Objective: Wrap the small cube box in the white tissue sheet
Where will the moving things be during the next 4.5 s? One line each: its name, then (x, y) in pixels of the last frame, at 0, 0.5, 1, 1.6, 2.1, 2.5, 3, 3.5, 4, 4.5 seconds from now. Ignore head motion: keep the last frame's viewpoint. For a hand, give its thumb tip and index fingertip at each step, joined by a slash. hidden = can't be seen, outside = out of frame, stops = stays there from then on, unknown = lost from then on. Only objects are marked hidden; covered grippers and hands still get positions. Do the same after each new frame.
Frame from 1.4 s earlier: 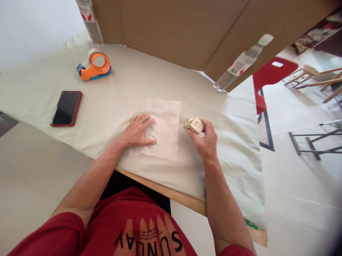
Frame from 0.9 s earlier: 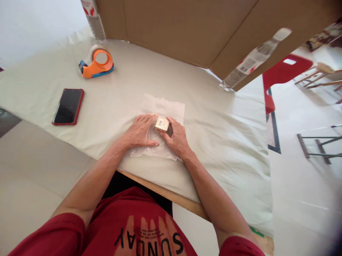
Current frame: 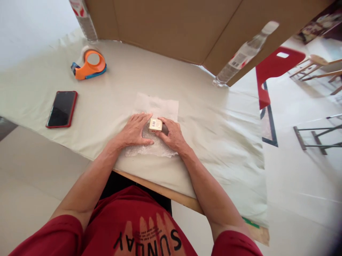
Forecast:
white tissue sheet: (154, 126) (154, 126) (158, 118) stops
left hand: (152, 141)/(154, 114) (141, 152)/(148, 140) (148, 126)/(147, 128) (153, 121)/(149, 123) (154, 123)/(148, 125) (144, 121)/(142, 119) (138, 124)/(128, 116) (142, 122)/(133, 120) (143, 124)/(135, 123) (146, 124)/(143, 122)
right hand: (157, 132)/(156, 118) (157, 133)/(159, 115) (178, 121)/(168, 115) (169, 122)/(170, 122) (166, 124)/(162, 122) (156, 130)/(153, 127) (155, 131)/(149, 125) stops

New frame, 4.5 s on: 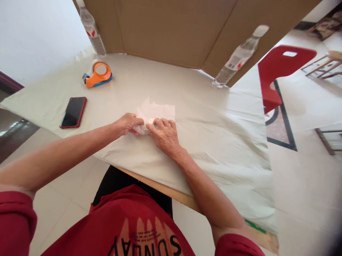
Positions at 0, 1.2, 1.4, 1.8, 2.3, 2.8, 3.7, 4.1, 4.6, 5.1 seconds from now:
white tissue sheet: (154, 117) (163, 121) (162, 120) (161, 120) (161, 119) (160, 120) (157, 117) (155, 117) (156, 118) (154, 115)
left hand: (144, 124)/(142, 123) (150, 126)/(154, 126) (151, 126)/(154, 126) (152, 126)/(154, 126) (153, 127)/(155, 127) (152, 127)/(155, 128) (152, 127)/(158, 120) (150, 127)/(153, 114) (151, 126)/(155, 115) (157, 127)/(158, 123)
right hand: (153, 129)/(147, 126) (172, 124)/(177, 122) (168, 124)/(176, 118) (169, 128)/(175, 123) (165, 124)/(168, 120) (162, 122)/(167, 125) (159, 122)/(160, 114) (157, 129)/(154, 117) (160, 126)/(158, 112) (159, 128)/(155, 112)

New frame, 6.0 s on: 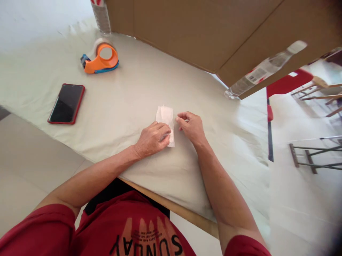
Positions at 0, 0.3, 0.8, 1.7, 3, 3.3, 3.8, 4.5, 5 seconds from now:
white tissue sheet: (166, 124) (166, 125) (169, 125) (163, 138) (168, 134) (168, 134) (167, 135) (167, 139) (167, 138)
left hand: (166, 135)/(169, 134) (165, 135)/(169, 134) (165, 134)/(166, 133) (158, 140)/(165, 133) (166, 140)/(164, 121) (166, 141)/(162, 127) (165, 142)/(165, 131) (167, 148)/(167, 136) (166, 143)/(165, 135)
right hand: (175, 118)/(175, 117) (166, 115)/(169, 115) (168, 116)/(168, 118) (167, 143)/(161, 135) (168, 142)/(179, 125) (169, 142)/(174, 131) (167, 143)/(168, 131) (165, 147)/(163, 135) (167, 142)/(171, 126)

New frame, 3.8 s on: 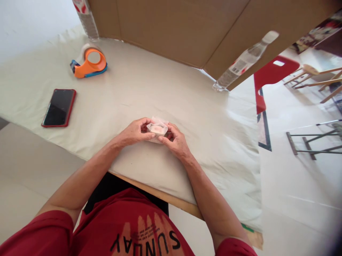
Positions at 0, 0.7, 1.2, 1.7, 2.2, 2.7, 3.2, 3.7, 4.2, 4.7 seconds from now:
left hand: (155, 136)/(156, 126) (157, 141)/(158, 130) (156, 137)/(156, 130) (157, 135)/(157, 118) (157, 135)/(158, 119) (155, 128)/(155, 117) (154, 131)/(156, 118) (153, 130)/(157, 120) (154, 130)/(151, 110) (151, 140)/(152, 112)
right hand: (158, 137)/(159, 126) (156, 141)/(155, 130) (157, 135)/(161, 121) (158, 134)/(163, 119) (160, 123)/(158, 126) (154, 137)/(154, 129) (154, 138)/(155, 129) (154, 139)/(155, 128) (158, 134)/(164, 109) (156, 142)/(163, 111)

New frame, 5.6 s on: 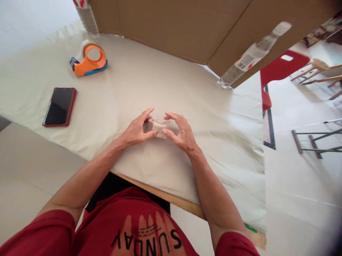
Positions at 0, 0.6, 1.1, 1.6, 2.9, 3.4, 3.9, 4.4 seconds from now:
small cream cube box: (159, 130) (161, 132) (161, 129) hidden (158, 128) (158, 128) (158, 128) (193, 116)
white tissue sheet: (159, 129) (161, 132) (161, 127) (162, 133) (159, 121) (161, 119) (156, 129) (156, 129)
left hand: (156, 133)/(154, 108) (154, 137)/(161, 112) (154, 135)/(161, 111) (159, 133)/(161, 115) (136, 119)/(138, 111) (154, 127)/(154, 110) (146, 128)/(154, 119) (155, 144)/(157, 116)
right hand: (161, 131)/(162, 114) (167, 124)/(166, 127) (166, 122)/(165, 122) (179, 111)/(174, 113) (179, 122)/(181, 114) (170, 116)/(170, 111) (164, 135)/(170, 141) (188, 122)/(190, 111)

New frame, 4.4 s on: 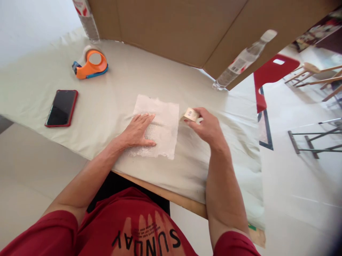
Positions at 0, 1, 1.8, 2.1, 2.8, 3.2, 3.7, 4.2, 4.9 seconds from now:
small cream cube box: (191, 117) (196, 123) (153, 129) (152, 129) (158, 130) (158, 130) (158, 130) (158, 130) hidden
white tissue sheet: (155, 127) (155, 127) (155, 127) (155, 127) (155, 127) (155, 127) (158, 116) (158, 121) (159, 119)
left hand: (155, 144)/(156, 116) (155, 143)/(156, 117) (140, 127)/(148, 110) (141, 128)/(149, 112) (141, 126)/(149, 114) (140, 152)/(146, 142) (155, 124)/(150, 126) (155, 129)/(149, 131) (142, 124)/(136, 127)
right hand: (186, 122)/(188, 112) (200, 120)/(199, 116) (159, 136)/(152, 122) (155, 137)/(152, 121) (159, 133)/(157, 117) (160, 150)/(157, 147) (164, 125)/(165, 128) (167, 129)/(169, 132) (154, 134)/(150, 131)

